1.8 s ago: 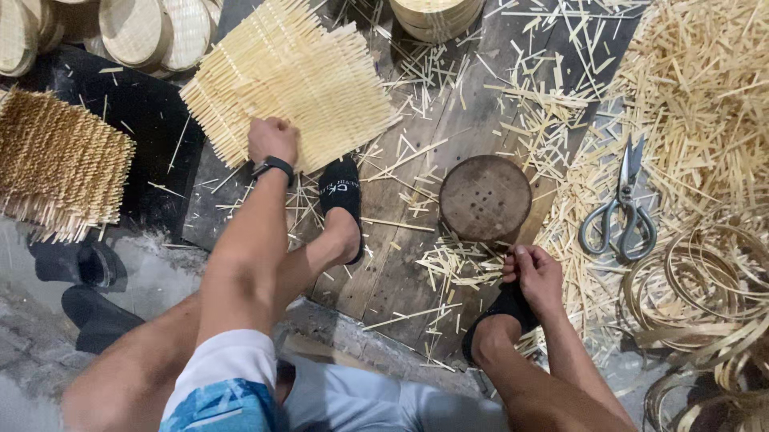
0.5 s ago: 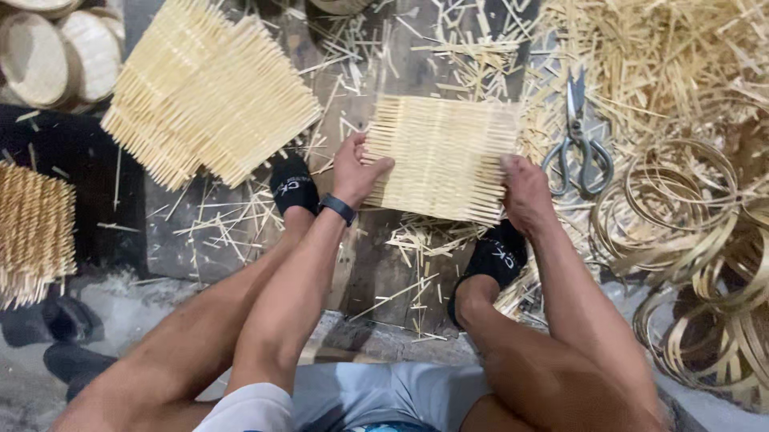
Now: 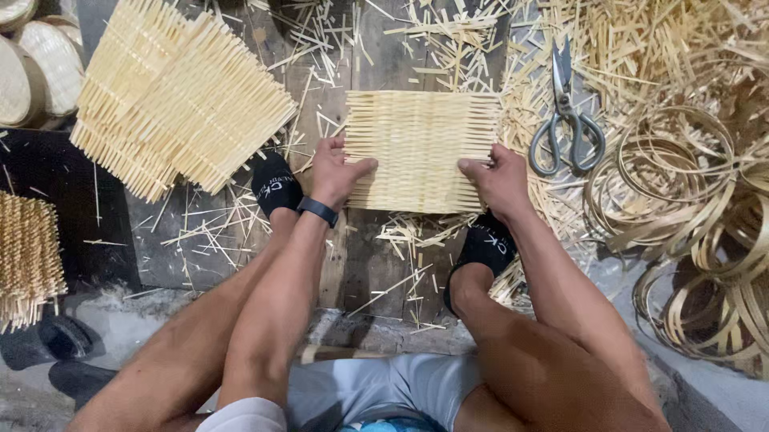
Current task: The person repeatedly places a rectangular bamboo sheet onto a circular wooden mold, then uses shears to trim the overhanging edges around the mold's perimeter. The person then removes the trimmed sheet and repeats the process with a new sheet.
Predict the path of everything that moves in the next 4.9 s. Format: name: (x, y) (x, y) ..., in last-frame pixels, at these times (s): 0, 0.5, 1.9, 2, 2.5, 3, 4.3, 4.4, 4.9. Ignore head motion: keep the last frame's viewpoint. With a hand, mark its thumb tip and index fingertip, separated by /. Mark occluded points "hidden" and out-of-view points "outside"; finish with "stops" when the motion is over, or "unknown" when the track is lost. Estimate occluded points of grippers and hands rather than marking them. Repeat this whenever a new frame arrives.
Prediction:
thin bamboo hoop: hidden (679, 169) (487, 251) (481, 249) (469, 239) (424, 171) (420, 154) stops
left hand: (372, 163)/(348, 142) (316, 144)/(279, 125) (420, 114)/(437, 169) (386, 95)/(424, 169) (392, 102)/(391, 173) (356, 98)/(363, 121) (373, 147)/(365, 143) stops
right hand: (463, 165)/(467, 158) (626, 154)/(650, 150) (456, 190)/(451, 169) (435, 184)/(427, 163) (413, 171)/(428, 168) (508, 106)/(473, 138) (468, 150)/(473, 138) stops

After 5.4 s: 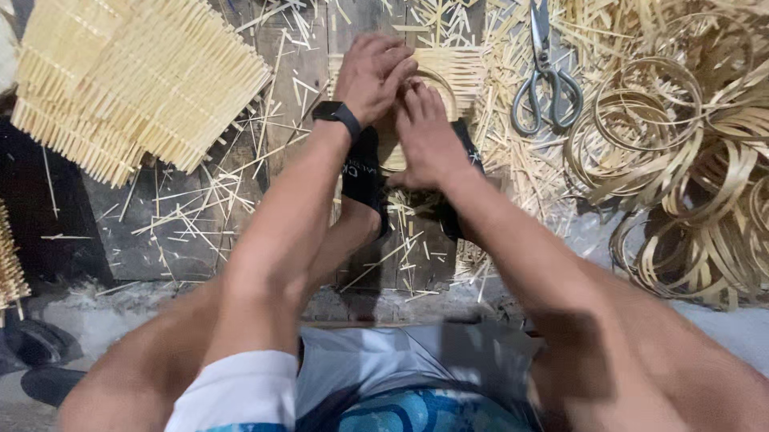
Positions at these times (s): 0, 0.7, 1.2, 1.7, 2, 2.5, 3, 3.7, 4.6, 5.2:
woven bamboo sheet: (406, 108) (417, 107) (410, 108) (424, 114) (423, 124) (438, 87) (433, 97) (427, 106) stops
round wooden mold with block handle: hidden hidden hidden (417, 119) (410, 116) (424, 98) (423, 109) (419, 118) stops
large metal shears: (544, 72) (544, 72) (544, 72) (544, 72) (544, 72) (539, 85) (483, 104) (479, 99) (485, 100) (489, 103)
thin bamboo hoop: (408, 118) (412, 121) (409, 126) (415, 114) (410, 123) (423, 104) (422, 112) (418, 119) stops
left hand: (408, 63)/(406, 52) (410, 74)/(411, 60) (407, 58)/(400, 71) (427, 104)/(413, 78) (408, 183)/(410, 157) (444, 142)/(436, 77) (441, 129)/(407, 72) (421, 150)/(441, 88) (441, 135)/(409, 75) (420, 145)/(422, 82)
right hand: (396, 170)/(409, 97) (381, 177)/(389, 117) (421, 54)/(421, 76) (594, 64)/(612, 88) (544, 119)/(556, 118) (519, 127)/(521, 116) (501, 122)/(525, 115) (499, 112)/(519, 106) (490, 119)/(522, 101) (499, 116)/(523, 109)

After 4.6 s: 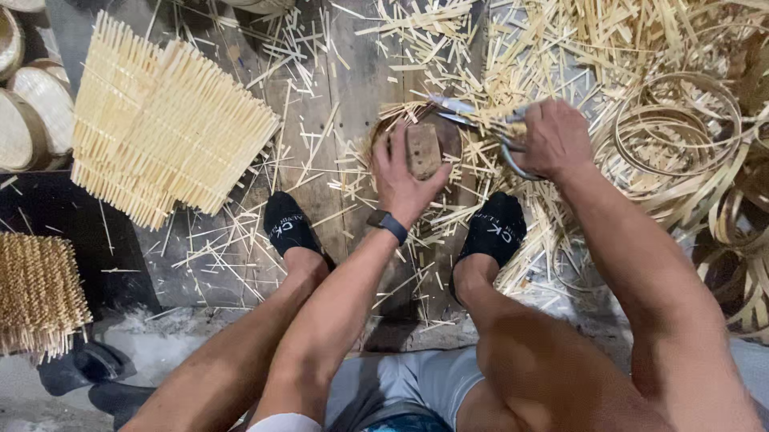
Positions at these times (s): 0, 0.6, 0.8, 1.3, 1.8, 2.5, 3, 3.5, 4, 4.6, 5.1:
woven bamboo sheet: (416, 146) (419, 146) (424, 146) (419, 145) (419, 148) (419, 153) (438, 157) (435, 158) (440, 147) (439, 147) (378, 140)
round wooden mold with block handle: (417, 149) (420, 148) (423, 147) (420, 146) (419, 149) (420, 154) (437, 159) (435, 158) (439, 147) (455, 157) (512, 154)
large metal shears: (495, 126) (500, 129) (497, 126) (491, 126) (506, 125) (559, 90) (563, 78) stops
thin bamboo hoop: (416, 150) (419, 150) (423, 148) (419, 146) (419, 149) (419, 153) (438, 158) (435, 158) (440, 147) (442, 149) (378, 140)
left hand: (446, 169)/(408, 115) (427, 178)/(423, 118) (429, 184)/(440, 119) (439, 181)/(431, 119) (437, 182)/(424, 114) (402, 107)/(391, 112) (443, 110)/(435, 104) (404, 152)/(400, 150) (419, 179)/(423, 177) (428, 154)/(425, 130) (340, 117)/(322, 110)
right hand: (502, 145)/(537, 124) (513, 141)/(540, 132) (504, 144)/(537, 128) (505, 144)/(537, 133) (514, 138)/(539, 123) (542, 118)/(563, 108) (469, 146)/(476, 153) (476, 166)/(479, 167) (462, 177)/(463, 183) (453, 172)/(454, 150) (524, 167)/(534, 140)

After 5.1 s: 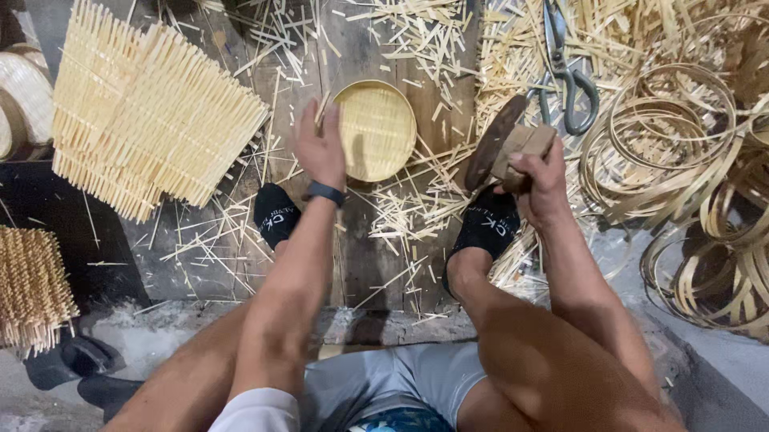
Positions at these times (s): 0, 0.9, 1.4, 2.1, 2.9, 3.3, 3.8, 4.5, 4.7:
woven bamboo sheet: (370, 131) outside outside outside stops
woven bamboo sheet: (187, 116) (187, 116) (187, 116) (187, 116) (122, 74) (398, 129) (395, 138) (377, 137) (377, 137)
round wooden mold with block handle: (506, 146) (499, 151) (503, 150) (437, 131) (402, 123) hidden hidden hidden hidden
thin bamboo hoop: (370, 131) outside outside outside stops
thin bamboo hoop: hidden hidden hidden hidden hidden hidden hidden (533, 52) (449, 135)
left hand: (331, 107)/(313, 99) (344, 76)/(358, 47) outside (405, 109)/(408, 114) (147, 123)/(127, 95) (384, 190)/(404, 162) (347, 149)/(339, 135) (433, 85)/(430, 58) (428, 60)/(444, 34)
right hand: (517, 159)/(528, 132) (508, 158)/(519, 140) (513, 156)/(520, 140) (470, 125)/(449, 100) (463, 150)/(452, 159) (464, 127)/(457, 125) (448, 144)/(458, 129) (518, 144)/(516, 135) (451, 165)/(450, 116)

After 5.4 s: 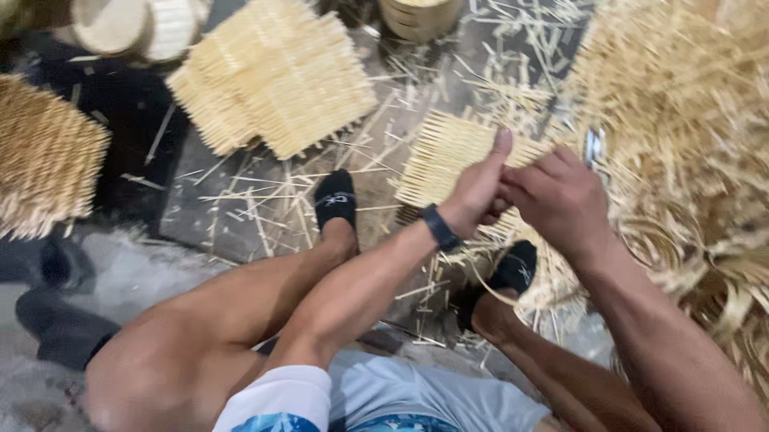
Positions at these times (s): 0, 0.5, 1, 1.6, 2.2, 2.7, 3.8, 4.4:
woven bamboo sheet: (469, 172) (469, 172) (469, 172) (469, 172) (469, 172) (477, 178) stops
large metal shears: (594, 162) (594, 162) (594, 162) (594, 162) (594, 162) (594, 162) (594, 162) (582, 183)
thin bamboo hoop: (529, 246) (505, 191) (487, 181) (463, 186) stops
left hand: (503, 135)/(513, 190) (475, 122)/(480, 147) (458, 129)/(458, 139) (428, 166)/(424, 159) (430, 169)/(426, 161) (462, 146)/(462, 137) (486, 142)/(474, 141) (461, 215)/(460, 184)
right hand: (505, 184)/(514, 172) (580, 158)/(551, 179) (536, 183)/(537, 177) (504, 190)/(510, 185) (504, 189)/(511, 186) (466, 217)/(490, 170) (498, 157)/(499, 173) (558, 209)/(589, 201)

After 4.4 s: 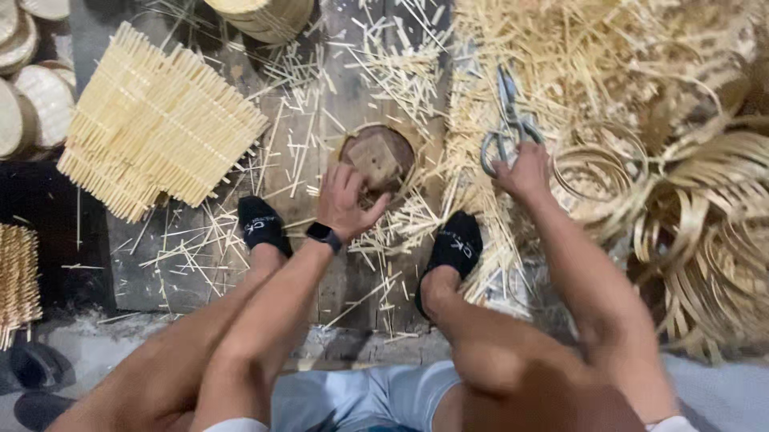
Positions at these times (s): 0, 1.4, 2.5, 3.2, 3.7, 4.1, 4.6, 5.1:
woven bamboo sheet: (377, 162) (393, 155) (390, 157) (390, 157) (386, 161) stops
round wooden mold with block handle: (377, 160) (399, 165) (394, 168) (394, 169) (389, 172) stops
large metal shears: (509, 122) (461, 171) (453, 158) (453, 159) (456, 163) (454, 161) (453, 160) (446, 159)
thin bamboo hoop: (377, 164) (396, 167) (392, 170) (394, 170) (388, 173) stops
left hand: (385, 198)/(370, 168) (403, 194)/(398, 141) (405, 192)/(379, 138) (406, 191)/(376, 138) (385, 199)/(402, 150) (401, 198)/(379, 141) (393, 212)/(388, 144) (399, 203)/(387, 143)
right hand: (489, 158)/(517, 140) (472, 189)/(493, 178) (476, 176)/(495, 168) (473, 173)/(491, 163) (471, 170)/(485, 163) (457, 177)/(482, 164) stops

